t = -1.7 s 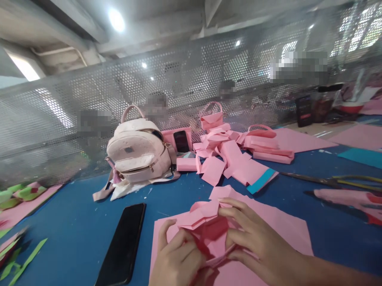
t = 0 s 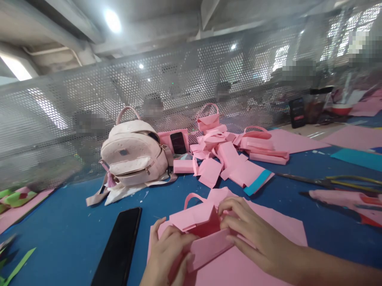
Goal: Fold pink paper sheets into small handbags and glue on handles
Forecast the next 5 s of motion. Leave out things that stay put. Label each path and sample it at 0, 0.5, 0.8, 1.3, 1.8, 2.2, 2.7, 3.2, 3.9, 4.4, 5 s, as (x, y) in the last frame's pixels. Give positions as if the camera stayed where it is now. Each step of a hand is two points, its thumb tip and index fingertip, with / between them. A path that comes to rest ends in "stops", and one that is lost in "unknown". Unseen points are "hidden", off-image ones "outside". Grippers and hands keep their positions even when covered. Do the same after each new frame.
small pink paper handbag with handle: (203, 236) (205, 237) (205, 237) (204, 236) (203, 233) (204, 230) (202, 231) (203, 233) (202, 235) (198, 232) (192, 227)
left hand: (186, 250)/(198, 240) (189, 250)/(199, 241) (188, 251)/(200, 241) (196, 254)/(198, 251) (209, 249)/(205, 264) (197, 252)/(208, 264) (193, 251)/(203, 258) (192, 257)/(204, 258) (195, 258)/(203, 251) (198, 253)/(202, 235) (187, 240)/(187, 238)
right hand: (228, 232)/(227, 238) (225, 241)/(234, 243) (227, 240)/(233, 244) (229, 243)/(233, 249) (220, 248)/(222, 258) (216, 252)/(222, 256) (224, 246)/(228, 255) (228, 247)/(230, 255) (227, 238)/(224, 239) (226, 219)/(220, 220) (227, 232)/(217, 233)

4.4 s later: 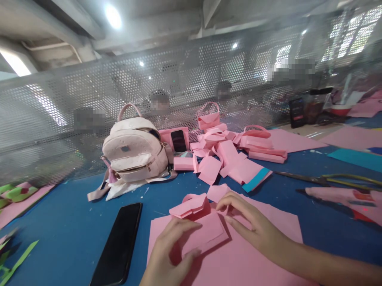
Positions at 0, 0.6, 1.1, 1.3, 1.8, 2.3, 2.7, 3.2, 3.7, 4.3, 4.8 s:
small pink paper handbag with handle: (198, 225) (192, 221) (190, 219) (189, 219) (191, 218) (194, 219) (196, 222) (197, 224) (198, 224) (201, 223) (201, 226)
left hand: (198, 244)/(202, 228) (187, 233)/(187, 230) (182, 229)/(176, 228) (184, 231)/(175, 231) (181, 238)/(186, 231) (186, 241)/(196, 241) (188, 242)/(203, 241) (188, 245)/(198, 246) (187, 243)/(189, 244) (181, 242)/(191, 240) (183, 235)/(187, 232)
right hand: (225, 213)/(219, 214) (226, 226)/(216, 226) (225, 225)/(219, 231) (224, 224)/(220, 231) (225, 223)/(219, 232) (227, 231)/(210, 234) (228, 235)/(208, 237) (227, 238)/(214, 242) (224, 229)/(226, 238) (224, 229)/(225, 233) (223, 243)/(222, 232)

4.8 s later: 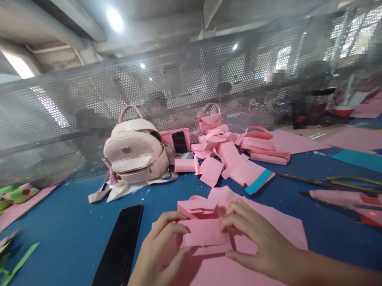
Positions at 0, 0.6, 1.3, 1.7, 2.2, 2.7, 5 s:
small pink paper handbag with handle: (203, 230) (206, 247) (206, 241) (206, 238) (206, 235) (203, 240) (221, 267)
left hand: (184, 240)/(189, 236) (182, 243)/(197, 240) (203, 272)/(210, 262) (203, 273)/(209, 265) (200, 265)/(209, 247) (199, 269)/(210, 240) outside/(235, 283)
right hand: (225, 248)/(224, 236) (238, 279)/(220, 264) (228, 270)/(226, 262) (226, 266)/(226, 258) (227, 261)/(215, 251) (236, 257)/(214, 263) (228, 270)/(202, 274)

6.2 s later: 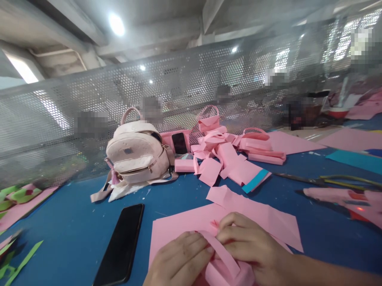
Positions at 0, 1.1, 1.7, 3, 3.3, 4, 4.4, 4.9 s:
small pink paper handbag with handle: (220, 257) (213, 243) (204, 240) (208, 245) (210, 244) (209, 233) (209, 245) (214, 246)
left hand: (201, 273)/(210, 249) (189, 256)/(200, 247) (187, 263)/(198, 242) (197, 244)/(188, 221) (194, 255)/(196, 223) (189, 239)/(188, 225) (193, 243)/(191, 220) (198, 251)/(195, 221)
right hand: (228, 250)/(225, 269) (226, 232)/(215, 210) (225, 254)/(206, 221) (219, 250)/(206, 216) (222, 237)/(207, 215) (226, 243)/(204, 217) (231, 264)/(204, 241) (227, 255)/(202, 227)

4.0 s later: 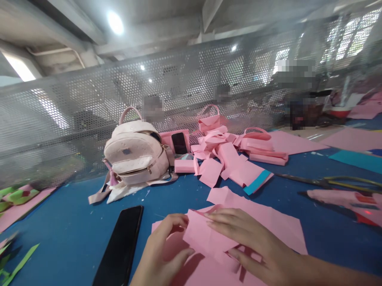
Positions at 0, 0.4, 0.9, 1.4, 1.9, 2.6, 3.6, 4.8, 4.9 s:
small pink paper handbag with handle: (211, 238) (210, 251) (216, 252) (216, 248) (216, 253) (216, 256) (216, 256) (218, 251) (218, 250)
left hand: (189, 244)/(189, 229) (194, 249)/(192, 224) (199, 257)/(196, 225) (198, 256)/(194, 227) (195, 257)/(194, 228) (191, 259)/(196, 230) (190, 256)/(197, 229) (191, 245)/(201, 227) (196, 251)/(204, 227)
right hand: (229, 249)/(206, 221) (235, 272)/(205, 247) (230, 262)/(204, 232) (233, 246)/(210, 223) (234, 253)/(208, 236) (236, 260)/(208, 233) (235, 257)/(202, 234) (229, 243)/(206, 228) (227, 241)/(206, 226)

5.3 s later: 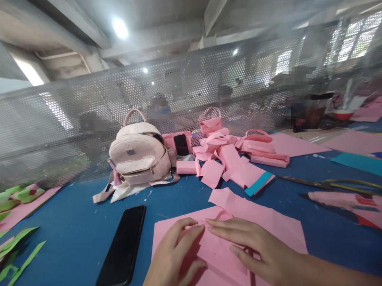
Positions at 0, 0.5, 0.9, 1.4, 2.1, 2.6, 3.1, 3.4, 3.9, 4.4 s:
small pink paper handbag with handle: (220, 251) (219, 260) (220, 259) (226, 257) (217, 260) (216, 265) (217, 263) (217, 261) (218, 270) (219, 256)
left hand: (198, 255)/(204, 229) (208, 277)/(211, 234) (211, 285)/(214, 257) (196, 253)/(200, 247) (201, 252)/(207, 259) (199, 260)/(207, 259) (211, 283)/(212, 279) outside/(215, 284) unknown
right hand: (232, 248)/(207, 228) (235, 264)/(206, 230) (234, 259)/(204, 239) (250, 266)/(221, 243) (243, 271)/(225, 260) (235, 269)/(227, 266) (235, 282)/(225, 265) (233, 278)/(223, 261) outside/(213, 270) outside/(208, 214)

